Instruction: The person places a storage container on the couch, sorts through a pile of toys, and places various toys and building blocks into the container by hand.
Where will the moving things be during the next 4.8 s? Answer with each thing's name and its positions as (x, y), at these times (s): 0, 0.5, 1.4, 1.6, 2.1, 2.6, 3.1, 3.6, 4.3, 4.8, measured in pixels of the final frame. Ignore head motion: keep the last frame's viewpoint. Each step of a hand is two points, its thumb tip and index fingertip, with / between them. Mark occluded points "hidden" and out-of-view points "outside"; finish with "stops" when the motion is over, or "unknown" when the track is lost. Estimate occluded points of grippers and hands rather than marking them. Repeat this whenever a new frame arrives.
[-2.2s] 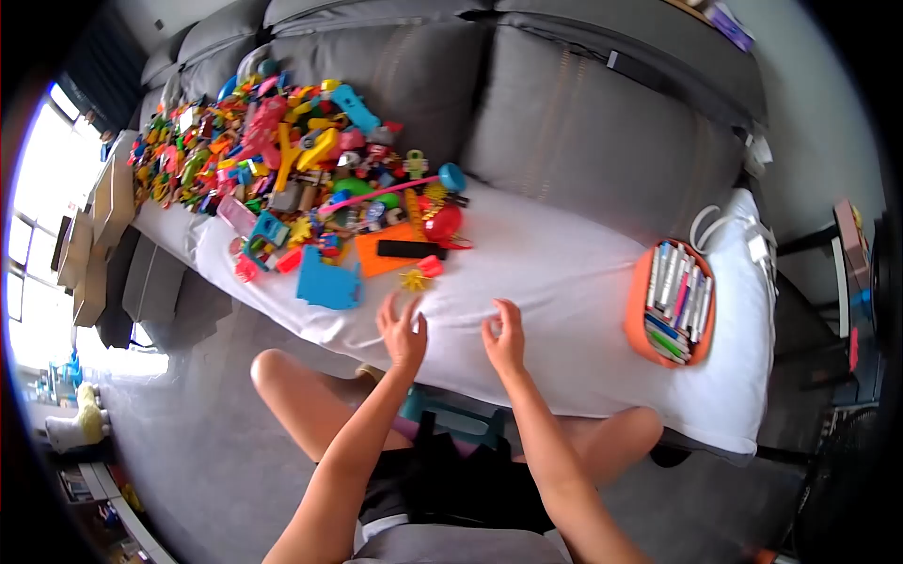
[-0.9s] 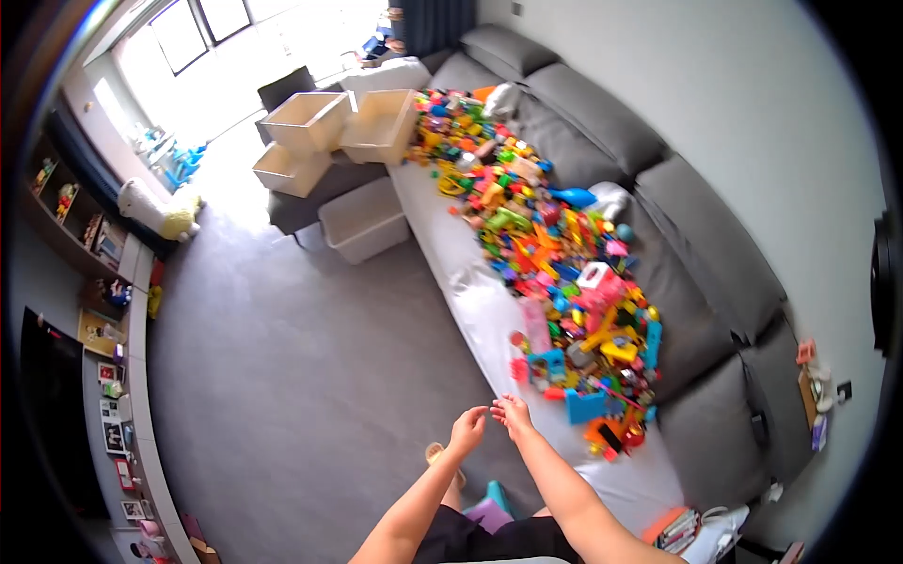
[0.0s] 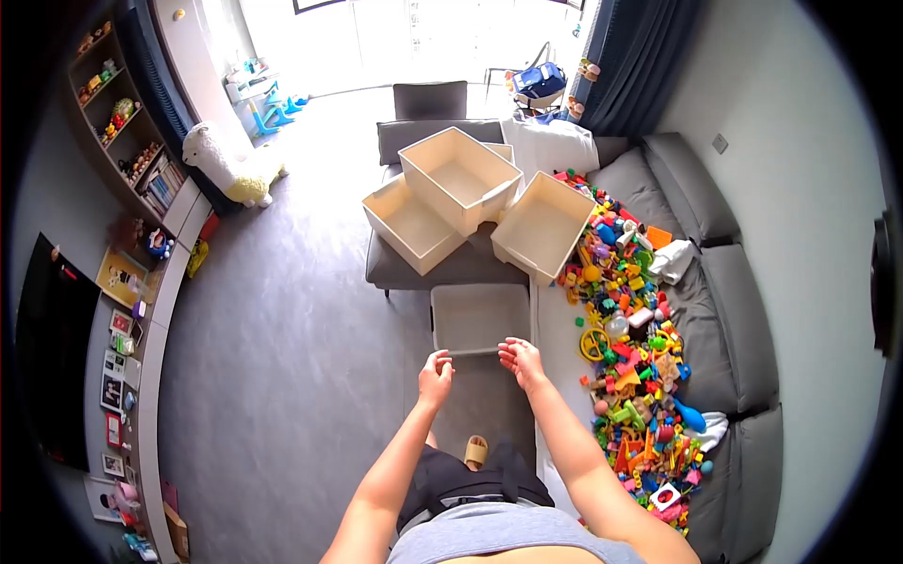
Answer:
large cream storage box: (460, 176) (460, 176) (530, 258) (548, 388) outside outside outside outside outside outside
left hand: (448, 363)/(446, 351) (451, 201)/(438, 205) (474, 274)/(480, 267) (483, 382)/(495, 376) (500, 563)/(506, 558) outside outside outside outside outside
right hand: (511, 346)/(508, 340) (471, 217)/(475, 223) (486, 321)/(489, 324) (493, 444)/(492, 448) outside outside outside outside outside outside

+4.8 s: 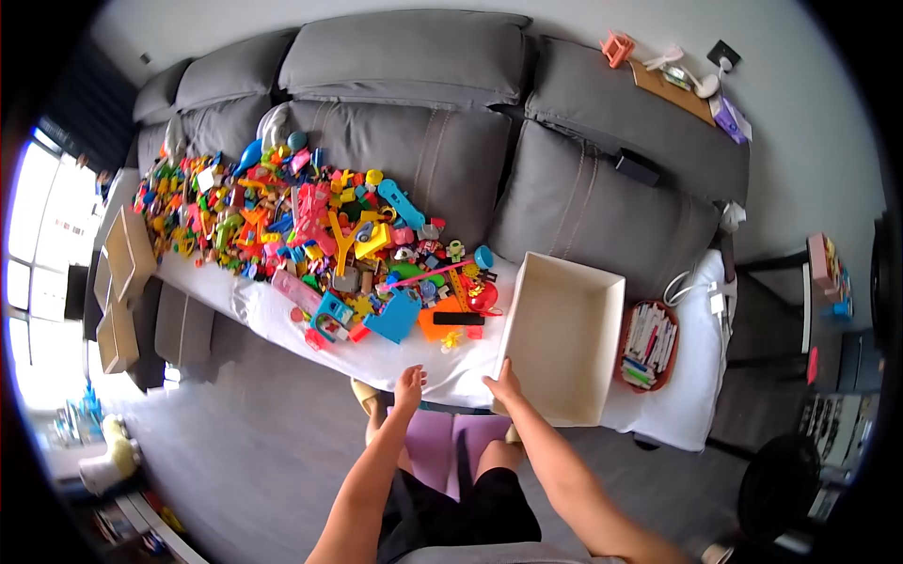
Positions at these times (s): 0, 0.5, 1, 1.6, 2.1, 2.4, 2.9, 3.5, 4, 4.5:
large cream storage box: (560, 338) (535, 339) (551, 331) stops
flat blue toy panel: (394, 317) (394, 317) (396, 308) (525, 330) (542, 334) stops
small yellow spiky toy: (450, 340) (450, 340) (459, 337) (518, 361) stops
teal toy house frame: (333, 316) (333, 316) (333, 316) (333, 316) (331, 313) (347, 300) (523, 347) (531, 372) stops
red openwork toy piece: (315, 338) (315, 338) (315, 338) (315, 338) (317, 335) (325, 329) (474, 302) (557, 292) stops
red rectangular block: (358, 333) (358, 333) (358, 333) (358, 333) (358, 333) (358, 333) (358, 333) (360, 334) (440, 358) (554, 382)
left hand: (417, 371)/(421, 369) (380, 331)/(377, 314) (387, 333)/(387, 309) (485, 373)/(484, 342) (324, 340)/(304, 329) (325, 332)/(307, 323) (448, 330)/(446, 310) (344, 344)/(344, 327) (402, 327)/(405, 325) (340, 319)/(339, 313)
right hand: (483, 377)/(504, 358) (470, 356)/(481, 330) (452, 338)/(457, 332) (501, 374)/(524, 370) (339, 329)/(342, 310) (346, 308)/(355, 293) (500, 377)/(509, 371) (361, 344)/(351, 330) (438, 351)/(430, 350) (368, 329)/(369, 324)

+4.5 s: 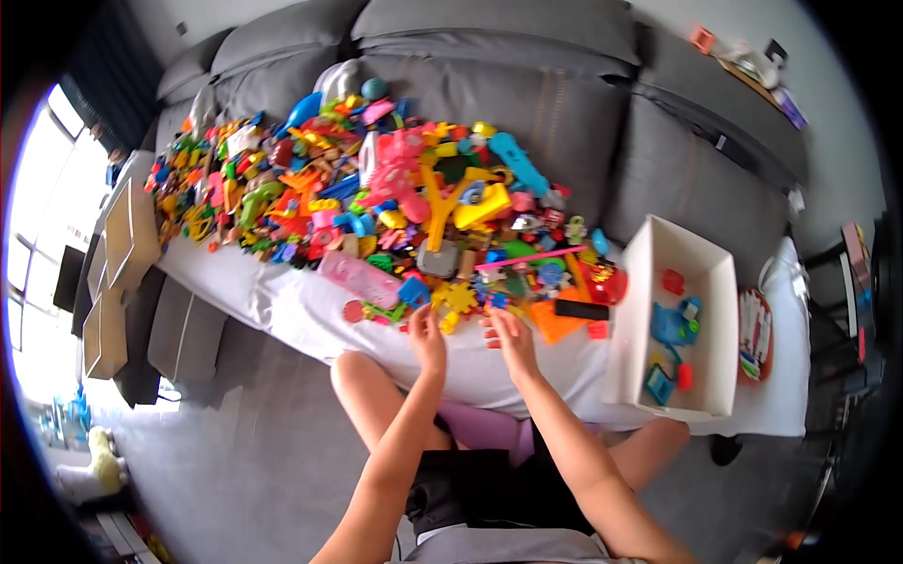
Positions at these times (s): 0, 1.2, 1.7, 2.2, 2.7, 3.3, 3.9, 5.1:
pink pencil case: (361, 278) (482, 266) (575, 289) (592, 326) (605, 323) (685, 331) stops
yellow gear toy: (457, 299) (505, 329) (539, 349) (534, 352) (560, 299) (667, 314) stops
green building plate: hidden hidden (573, 361) (573, 361) (573, 361) (573, 361) (565, 341) (679, 374)
blue arch block: (413, 292) (413, 292) (413, 292) (413, 292) (471, 314) (536, 339) (499, 332) (663, 293)
left hand: (430, 312)/(428, 305) (489, 321)/(485, 282) (531, 359)/(495, 317) (533, 355)/(517, 338) (584, 317)/(571, 310) (541, 343)/(547, 327) (509, 332)/(504, 335) (585, 329)/(587, 321)
right hand: (495, 315)/(489, 312) (517, 299)/(515, 290) (574, 326)/(584, 321) (609, 364)/(616, 354) (632, 381)/(643, 369) (568, 377)/(579, 352) (559, 363)/(573, 338) (618, 340)/(619, 330)

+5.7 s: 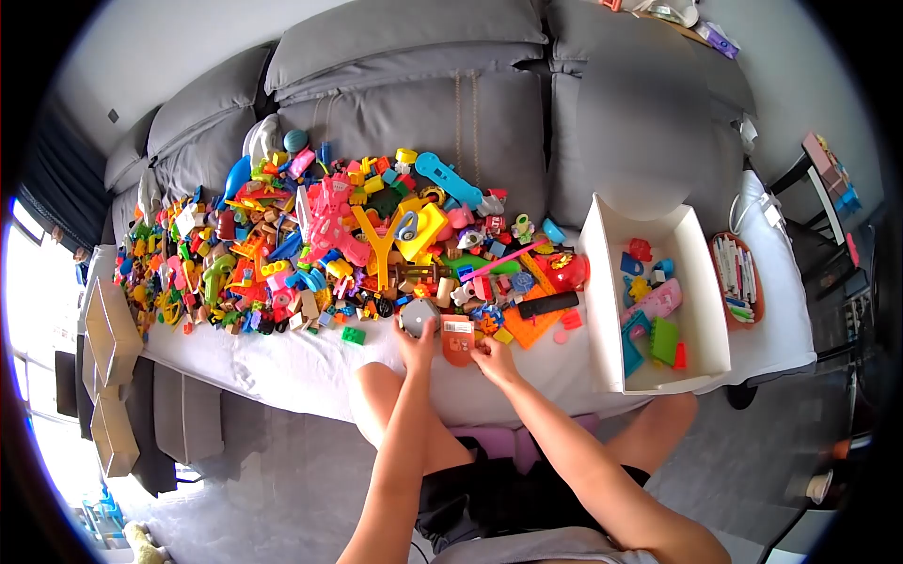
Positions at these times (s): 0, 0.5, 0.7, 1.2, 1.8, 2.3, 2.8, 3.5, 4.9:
gray square case: (418, 317) (576, 287) (677, 312) stops
orange toy bottle: (457, 338) (621, 319) (680, 355) stops
long yellow block: hidden (482, 336) (482, 336) (466, 335) (487, 305) (646, 313) stops
small orange round toy: hidden hidden (507, 325) (488, 324) (540, 336) (682, 334) stops
red round lion toy: (566, 271) (566, 271) (566, 271) (566, 271) (566, 271) (566, 271) (569, 264) (612, 311) (654, 324)
blue round toy: (522, 282) (522, 282) (522, 282) (522, 282) (522, 282) (522, 282) (511, 281) (533, 281) (663, 268)
orange building plate: (531, 320) (531, 320) (531, 320) (531, 320) (531, 320) (531, 320) (531, 320) hidden (558, 315)
left hand: (428, 318)/(396, 317) (570, 296)/(564, 288) (604, 309)/(599, 292) (459, 351)/(461, 328) (489, 319)/(489, 324) (530, 315)/(528, 309) (525, 302)/(528, 274) (545, 282)/(536, 267) (482, 319)/(473, 318)
right hand: (469, 347)/(474, 343) (627, 346)/(625, 340) (611, 349)/(612, 334) (484, 329)/(499, 309) (566, 334)/(549, 335) (571, 312)/(576, 306) (557, 258)/(583, 277) (647, 333)/(620, 309) (573, 329)/(573, 321)

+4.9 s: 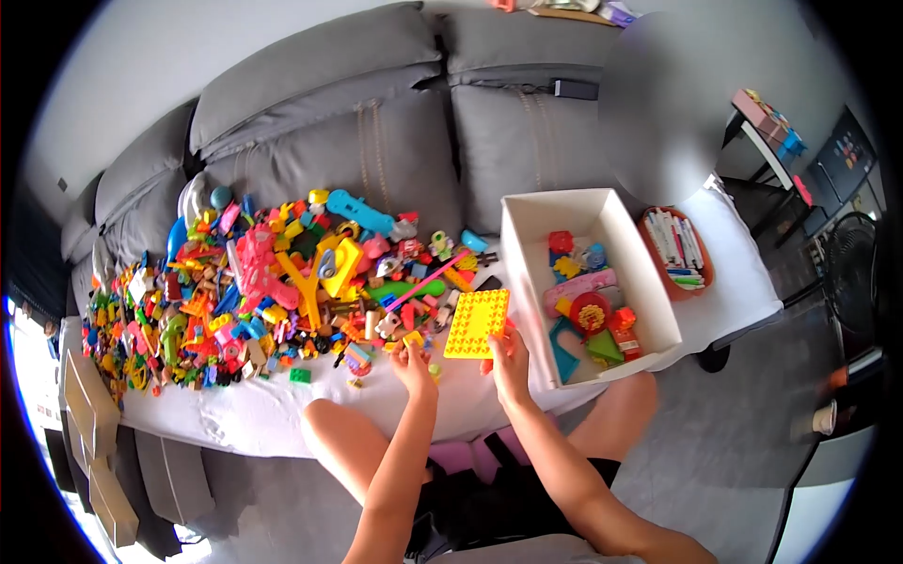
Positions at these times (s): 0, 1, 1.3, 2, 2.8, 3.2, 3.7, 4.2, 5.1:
orange building plate: (477, 324) (589, 279) stops
black remote control: hidden (474, 271) (378, 162) (372, 119) stops
blue toy skateboard: (360, 211) (360, 211) (360, 211) (359, 225) (463, 300) (563, 287) (571, 270) stops
large yellow toy scoop: (341, 266) (341, 266) (341, 266) (346, 266) (359, 292) (520, 267) (539, 258) stops
left hand: (410, 340)/(403, 341) (376, 264)/(374, 250) (354, 228)/(366, 200) (350, 239)/(355, 216) (365, 289)/(353, 276) (513, 252)/(506, 251) (539, 333)/(536, 316) (425, 395)/(412, 374) (445, 369)/(439, 366)
right hand: (492, 336)/(492, 328) (470, 282)/(467, 286) (389, 162)/(387, 175) (369, 239)/(373, 217) (476, 319)/(469, 322) (579, 315)/(579, 304) (549, 361)/(559, 347) (492, 339)/(503, 314) (513, 345)/(514, 333)

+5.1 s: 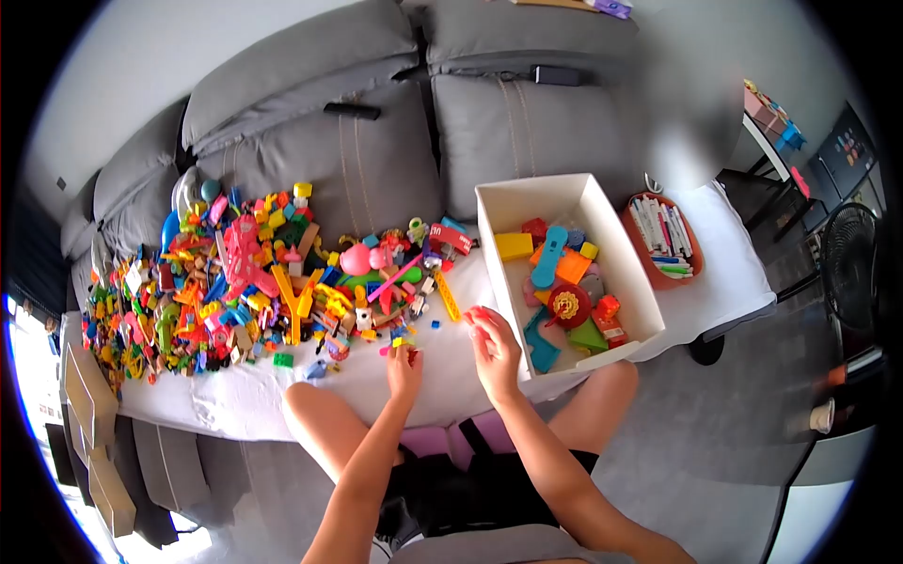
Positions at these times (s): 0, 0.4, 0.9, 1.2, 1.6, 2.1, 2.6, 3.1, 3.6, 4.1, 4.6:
small yellow wheeled toy: (401, 345) (539, 297) hidden hidden hidden hidden hidden hidden hidden hidden hidden
small yellow brick: (403, 351) (403, 351) (403, 351) (405, 338) (423, 340) (549, 312) hidden hidden hidden hidden hidden
small blue-gray toy figure: (317, 369) (317, 369) (317, 369) (317, 369) (317, 369) (317, 369) (317, 369) (338, 361) (362, 352) hidden hidden
left hand: (418, 354)/(413, 350) (517, 300)/(511, 281) (405, 356)/(387, 330) (403, 353)/(397, 340) (383, 348)/(382, 351) (506, 281)/(499, 259) (321, 382)/(292, 347) (382, 358)/(357, 330) (359, 337)/(361, 338) (487, 295)/(482, 279) (382, 357)/(377, 335)
right hand: (475, 329)/(476, 317) (539, 326)/(543, 306) (418, 336)/(424, 318) (412, 346)/(414, 332) (424, 348)/(424, 349) (558, 312)/(527, 295) (365, 376)/(362, 344) (411, 363)/(414, 347) (437, 348)/(445, 338) (496, 333)/(521, 307) (392, 351)/(390, 333)

